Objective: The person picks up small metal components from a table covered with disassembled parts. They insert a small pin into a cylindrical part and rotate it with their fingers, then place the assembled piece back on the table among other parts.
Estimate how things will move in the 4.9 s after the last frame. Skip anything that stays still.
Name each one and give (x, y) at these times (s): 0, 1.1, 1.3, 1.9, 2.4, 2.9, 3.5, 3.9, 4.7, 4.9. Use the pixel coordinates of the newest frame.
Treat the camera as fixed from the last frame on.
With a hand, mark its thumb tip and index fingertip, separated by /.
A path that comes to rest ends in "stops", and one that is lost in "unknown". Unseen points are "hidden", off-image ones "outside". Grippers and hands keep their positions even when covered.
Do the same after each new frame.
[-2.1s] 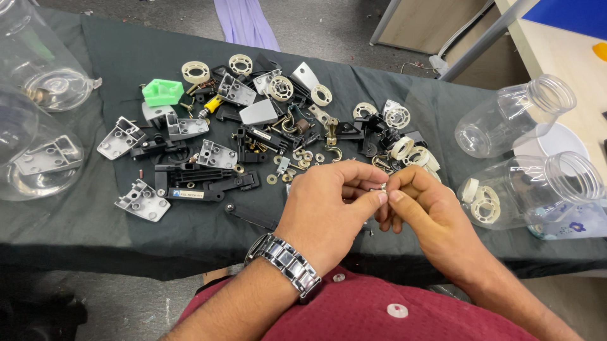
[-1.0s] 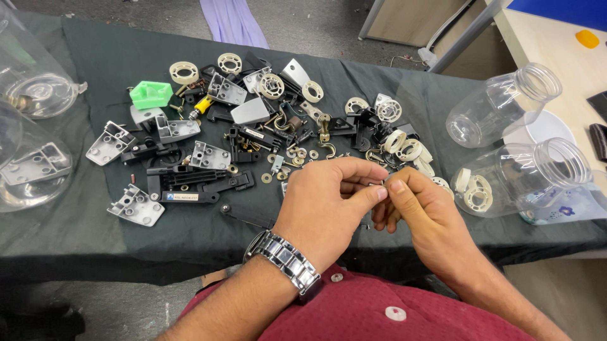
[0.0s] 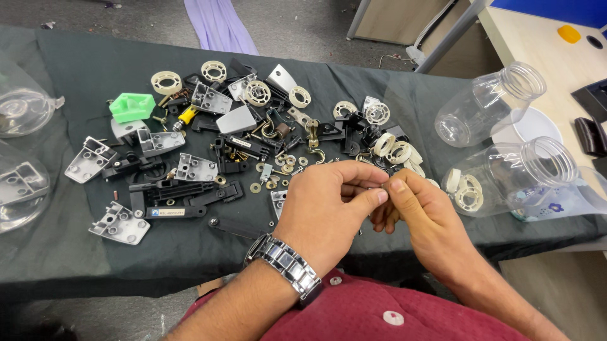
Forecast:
left hand: (381, 193)/(383, 180) (385, 191)/(387, 178) (379, 190)/(383, 178) (388, 194)/(391, 182) (387, 187)/(392, 175) stops
right hand: (396, 182)/(381, 204) (407, 175)/(379, 208) (403, 184)/(386, 192) (403, 181)/(385, 206) (401, 179)/(388, 197) (405, 180)/(388, 191) (412, 168)/(394, 208) (403, 181)/(390, 188) (409, 180)/(388, 191) (406, 174)/(382, 195)

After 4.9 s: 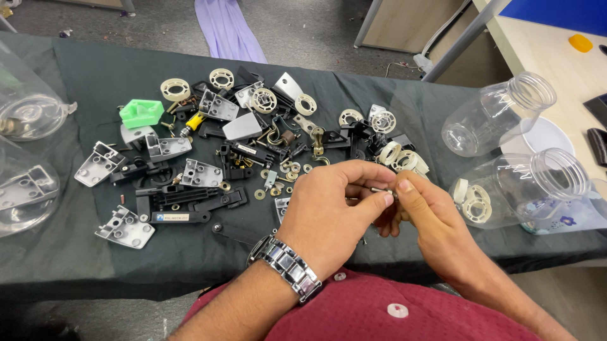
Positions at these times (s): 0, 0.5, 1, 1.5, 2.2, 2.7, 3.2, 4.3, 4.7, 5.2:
long silver bolt with nut: (382, 190) (377, 190) (380, 196) (376, 194) (370, 191) (366, 189) (375, 195) (368, 193) stops
left hand: (386, 198)/(390, 183) (379, 194)/(383, 178) (385, 203)/(390, 186) (381, 198)/(384, 183) (374, 196)/(377, 177) (370, 196)/(376, 179) (383, 206)/(391, 180) (378, 200)/(381, 172) (371, 195)/(373, 169) (375, 199)/(378, 174)
right hand: (404, 182)/(381, 202) (408, 180)/(384, 193) (402, 186)/(385, 207) (399, 195)/(386, 197) (390, 191)/(379, 195) (387, 193)/(376, 194) (394, 180)/(377, 213) (390, 183)/(379, 203) (399, 178)/(378, 199) (398, 178)/(370, 198)

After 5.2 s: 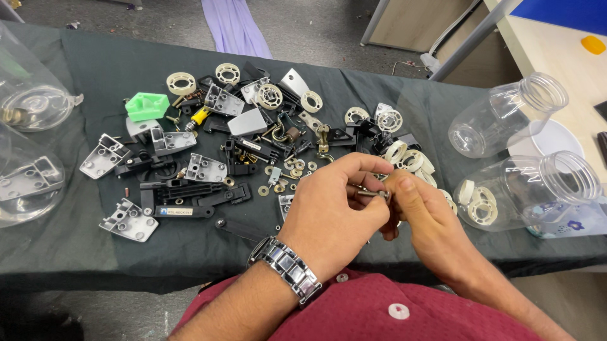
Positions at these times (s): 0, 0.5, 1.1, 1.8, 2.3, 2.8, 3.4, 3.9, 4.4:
long silver bolt with nut: (374, 193) (375, 195) (374, 193) (374, 192) (372, 193) (374, 196) (369, 197) (371, 196) (334, 174)
left hand: (382, 201)/(386, 176) (386, 203)/(391, 173) (383, 201)/(387, 171) (381, 197)/(385, 165) (379, 198)/(384, 168) (382, 202)/(386, 171) (378, 201)/(382, 173) (371, 197)/(374, 177) (327, 176)/(334, 167)
right hand: (405, 180)/(376, 199) (396, 176)/(377, 212) (398, 176)/(376, 214) (403, 179)/(384, 213) (395, 180)/(375, 213) (395, 182)/(380, 218) (390, 184)/(378, 213) (386, 180)/(377, 212) (351, 180)/(337, 196)

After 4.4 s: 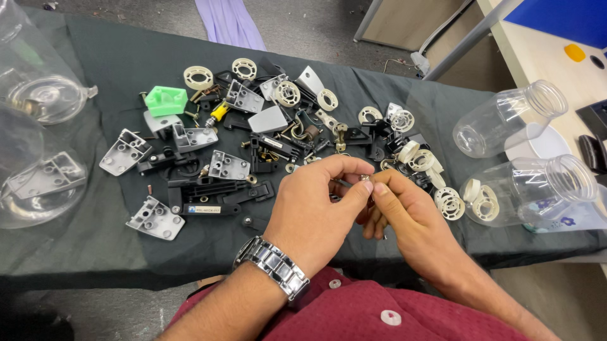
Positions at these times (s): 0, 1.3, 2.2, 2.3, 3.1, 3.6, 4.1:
long silver bolt with nut: (366, 180) (96, 306) outside outside hidden hidden hidden
left hand: (367, 183)/(370, 174) outside/(64, 312) outside unknown
right hand: (380, 185)/(364, 201) (136, 296)/(135, 279) outside outside outside outside (10, 327)/(4, 321)

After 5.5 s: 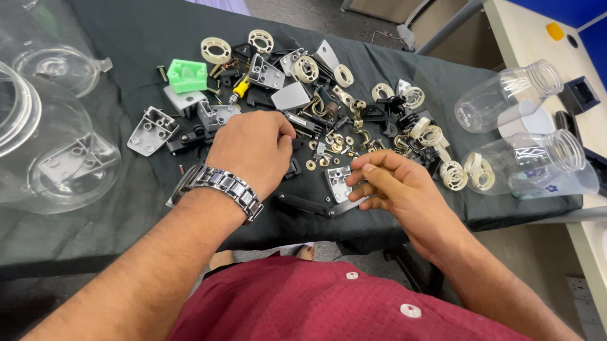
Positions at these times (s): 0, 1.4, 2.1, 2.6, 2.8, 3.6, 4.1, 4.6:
thin metal screw: hidden hidden (400, 173) (417, 177) (421, 170) hidden hidden (429, 178)
small metal nut: hidden hidden hidden hidden (384, 143) hidden hidden (430, 180)
left hand: (286, 138)/(287, 138) (380, 185)/(370, 179) (351, 164)/(352, 160) (340, 149)/(339, 150) (385, 143)/(375, 140) (420, 178)/(411, 176) (416, 186)/(408, 184) (432, 182)/(421, 190)
right hand: (368, 168)/(354, 168) (373, 167)/(363, 178) (406, 181)/(397, 178) (422, 185)/(411, 182) (429, 180)/(415, 173) (420, 186)/(408, 184) (417, 186)/(407, 184) (427, 185)/(417, 177)

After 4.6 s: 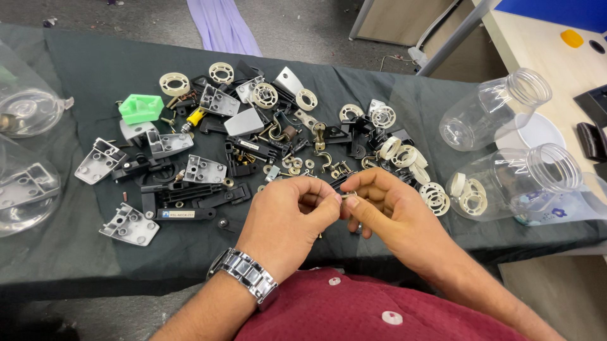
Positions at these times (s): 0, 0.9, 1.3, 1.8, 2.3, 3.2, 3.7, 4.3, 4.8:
left hand: (339, 198)/(337, 208) (334, 204)/(333, 213) (337, 206)/(336, 213) (342, 211)/(338, 216) (336, 205)/(333, 212) (342, 207)/(340, 214) (343, 205)/(339, 210) (347, 205)/(350, 209) (343, 195)/(344, 188)
right hand: (350, 203)/(345, 195) (350, 209)/(345, 202) (352, 203)/(348, 204) (350, 191)/(348, 216) (345, 203)/(344, 202) (350, 201)/(348, 208) (348, 208)/(347, 201) (356, 191)/(353, 219) (361, 191)/(352, 203)

